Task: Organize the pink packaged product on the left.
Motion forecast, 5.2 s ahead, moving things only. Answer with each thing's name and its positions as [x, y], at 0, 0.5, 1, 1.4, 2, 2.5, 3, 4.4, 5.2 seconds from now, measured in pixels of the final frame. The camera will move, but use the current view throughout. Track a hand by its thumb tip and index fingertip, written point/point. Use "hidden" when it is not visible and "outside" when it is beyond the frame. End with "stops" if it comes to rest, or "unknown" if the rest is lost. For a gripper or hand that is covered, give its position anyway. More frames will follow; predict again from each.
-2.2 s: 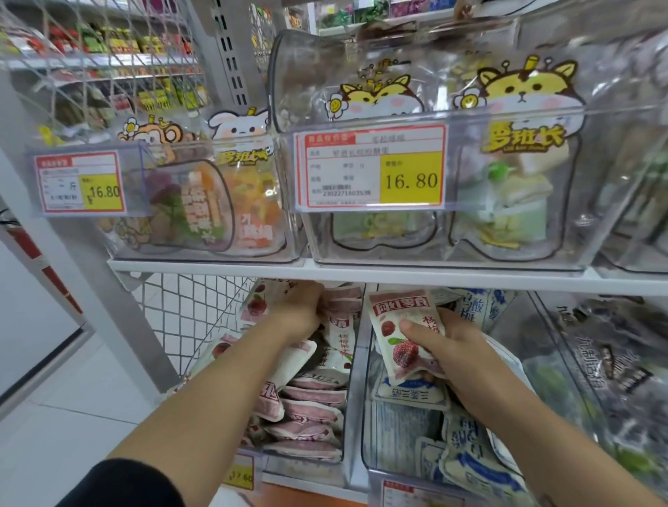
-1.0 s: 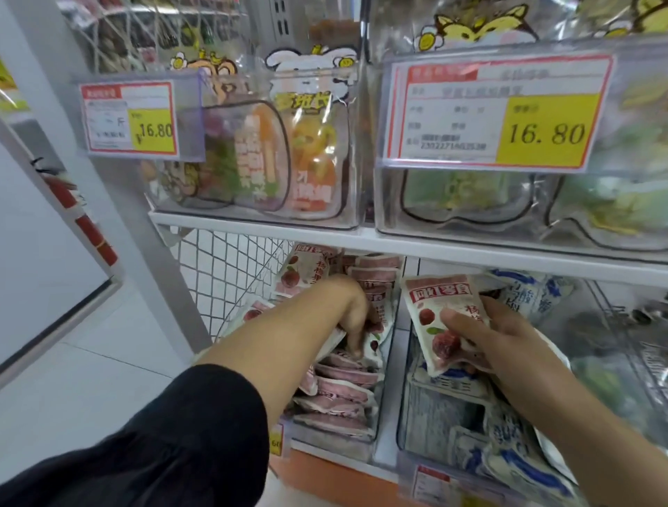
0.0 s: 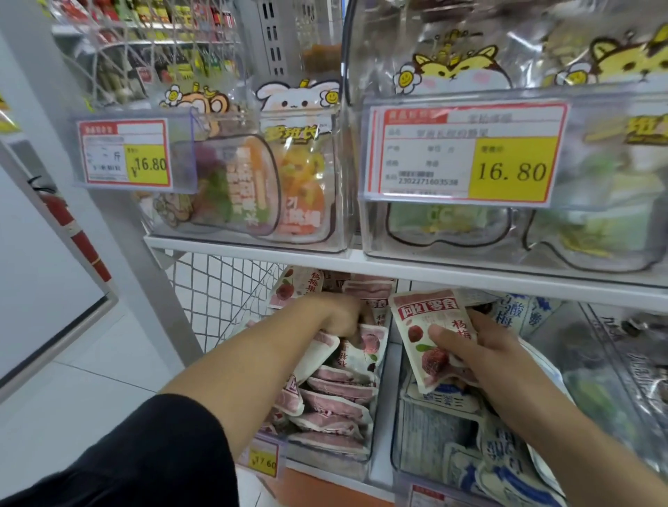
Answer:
pink and white bayberry snack packet: [434, 338] [437, 339] [423, 344] [367, 361] [221, 407] [175, 452] [304, 335] [338, 321] [314, 339]
pink and white bayberry snack packet: [363, 350] [361, 324] [339, 294] [279, 328] [268, 362] [314, 319] [362, 296] [359, 295] hidden
left hand: [363, 347]/[371, 318] [340, 309]/[361, 291] [310, 300]/[328, 276] [244, 354]/[242, 344] [236, 359]/[247, 332] [270, 401]/[259, 346] [283, 373]/[283, 318] [287, 384]/[291, 363] [284, 372]/[282, 328]
right hand: [429, 324]/[427, 318] [431, 326]/[428, 321] [424, 317]/[423, 315] [382, 325]/[416, 305] [303, 350]/[337, 311] [270, 430]/[293, 348] [350, 323]/[353, 281] [359, 293]/[363, 290] [288, 274]/[329, 257]

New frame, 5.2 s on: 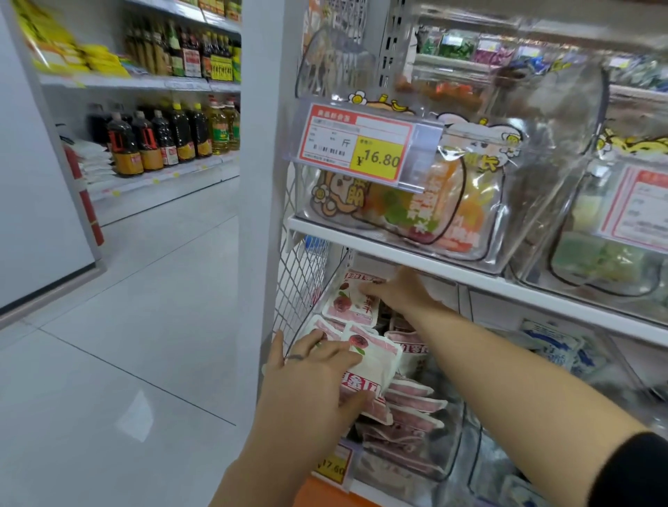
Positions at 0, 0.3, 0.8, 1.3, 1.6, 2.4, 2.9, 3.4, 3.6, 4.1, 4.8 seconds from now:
pink and white bayberry snack packet: [354, 298] [359, 292] [415, 316] [406, 340] hidden hidden hidden hidden hidden hidden hidden
pink and white bayberry snack packet: [368, 366] [368, 366] [368, 366] [368, 366] [362, 373] [383, 323] [413, 344] [406, 351] [404, 353] hidden hidden
pink and white bayberry snack packet: [326, 332] [326, 332] [326, 332] [326, 332] [326, 332] [325, 368] [332, 342] [329, 334] [329, 330] [399, 357] [404, 404]
left hand: [378, 377]/[367, 333] [379, 378]/[367, 334] [379, 380]/[363, 338] [374, 377]/[362, 332] [348, 359]/[347, 324] [303, 368]/[320, 351] [315, 340]/[332, 320] [312, 335]/[328, 317] [313, 330]/[326, 313] [393, 353]/[387, 334] [398, 373]/[396, 359]
right hand: [350, 282]/[382, 275] [361, 271]/[371, 264] [415, 314]/[420, 304] [396, 321]/[413, 322] [386, 363]/[371, 338] [402, 325]/[373, 309] [425, 337]/[399, 326] [410, 325]/[408, 302] [413, 355]/[412, 349] [398, 365]/[391, 340] [416, 404]/[407, 359]

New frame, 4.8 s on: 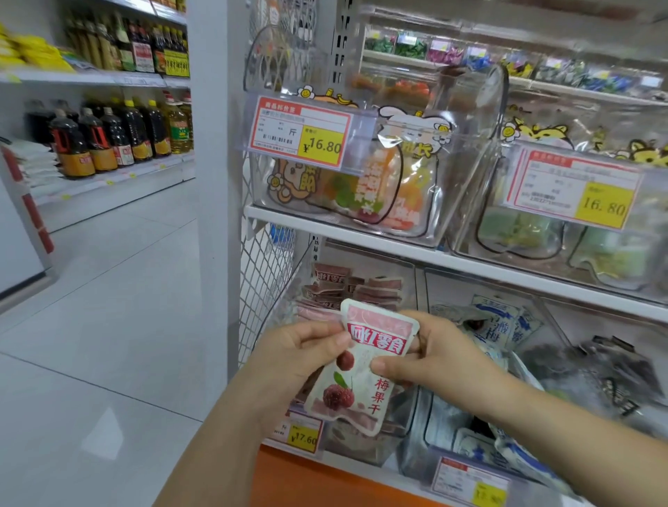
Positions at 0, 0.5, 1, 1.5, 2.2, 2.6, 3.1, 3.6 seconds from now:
pink and white bayberry snack packet: [360, 366] [352, 354] [329, 273] [322, 271] [327, 280] hidden hidden hidden
left hand: [355, 341]/[355, 332] [335, 323]/[345, 329] [274, 315]/[288, 301] [278, 313]/[291, 298] stops
right hand: [374, 369]/[365, 330] [352, 347]/[347, 345] [326, 268]/[321, 260] [314, 284]/[308, 259] [317, 282]/[322, 283] [317, 281]/[329, 276] [309, 287]/[306, 288] [315, 272]/[332, 275]

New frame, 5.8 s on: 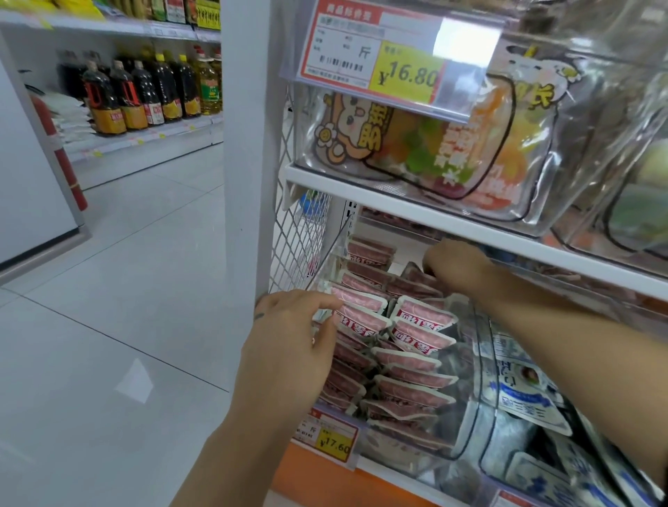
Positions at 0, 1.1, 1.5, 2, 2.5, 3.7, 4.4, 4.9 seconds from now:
left hand: [335, 308]/[347, 290] [418, 293]/[421, 288] [432, 292]/[421, 298] [438, 282]/[441, 284] [460, 302]/[453, 284] [439, 287]/[434, 289] [434, 313]/[434, 314] [417, 363]/[425, 361]
right hand: [427, 266]/[431, 271] [498, 341]/[477, 315] [499, 340]/[479, 315] [494, 342]/[476, 318] [493, 341]/[476, 317] [496, 344]/[477, 314] [494, 343]/[475, 315] [495, 349]/[473, 322]

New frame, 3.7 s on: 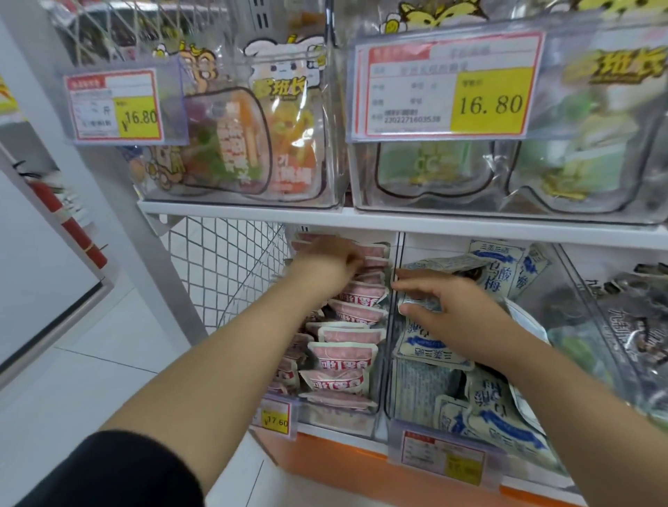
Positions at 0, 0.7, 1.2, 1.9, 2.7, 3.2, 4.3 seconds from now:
left hand: [360, 261]/[362, 263] [368, 285]/[371, 286] [329, 335]/[340, 332] [357, 292]/[365, 294] [375, 314]/[380, 307] [373, 299]/[364, 268] [289, 304]/[298, 277]
right hand: [398, 302]/[383, 278] [396, 302]/[381, 280] [396, 306]/[378, 286] [377, 325]/[366, 320] [376, 329]/[363, 326] [376, 325]/[367, 322] [357, 264]/[353, 272]

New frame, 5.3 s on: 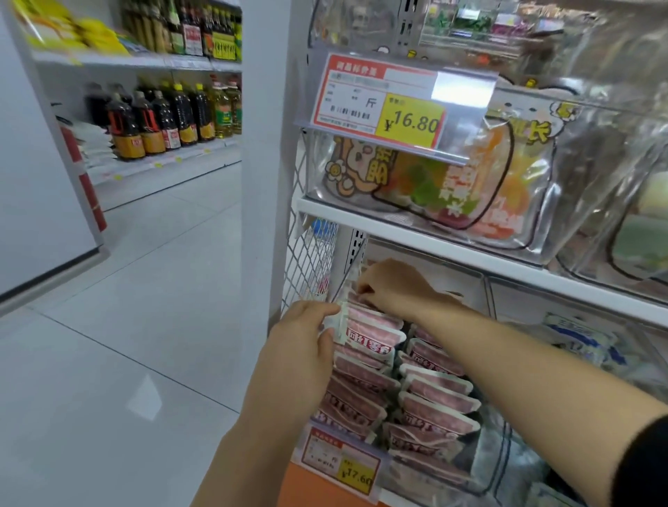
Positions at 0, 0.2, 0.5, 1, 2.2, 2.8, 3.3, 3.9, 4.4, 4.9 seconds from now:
left hand: [328, 321]/[344, 296] [329, 317]/[345, 292] [328, 316]/[345, 294] [330, 317]/[346, 292] [333, 318]/[348, 292] [362, 390]/[368, 354] [360, 384]/[366, 354] stops
right hand: [357, 292]/[362, 294] [365, 272]/[368, 279] [376, 285]/[372, 283] [361, 281]/[373, 283] [352, 283]/[380, 293] [362, 347]/[371, 347] [372, 302]/[362, 298] [391, 301]/[378, 302] [357, 304]/[352, 297] [348, 314]/[355, 316]

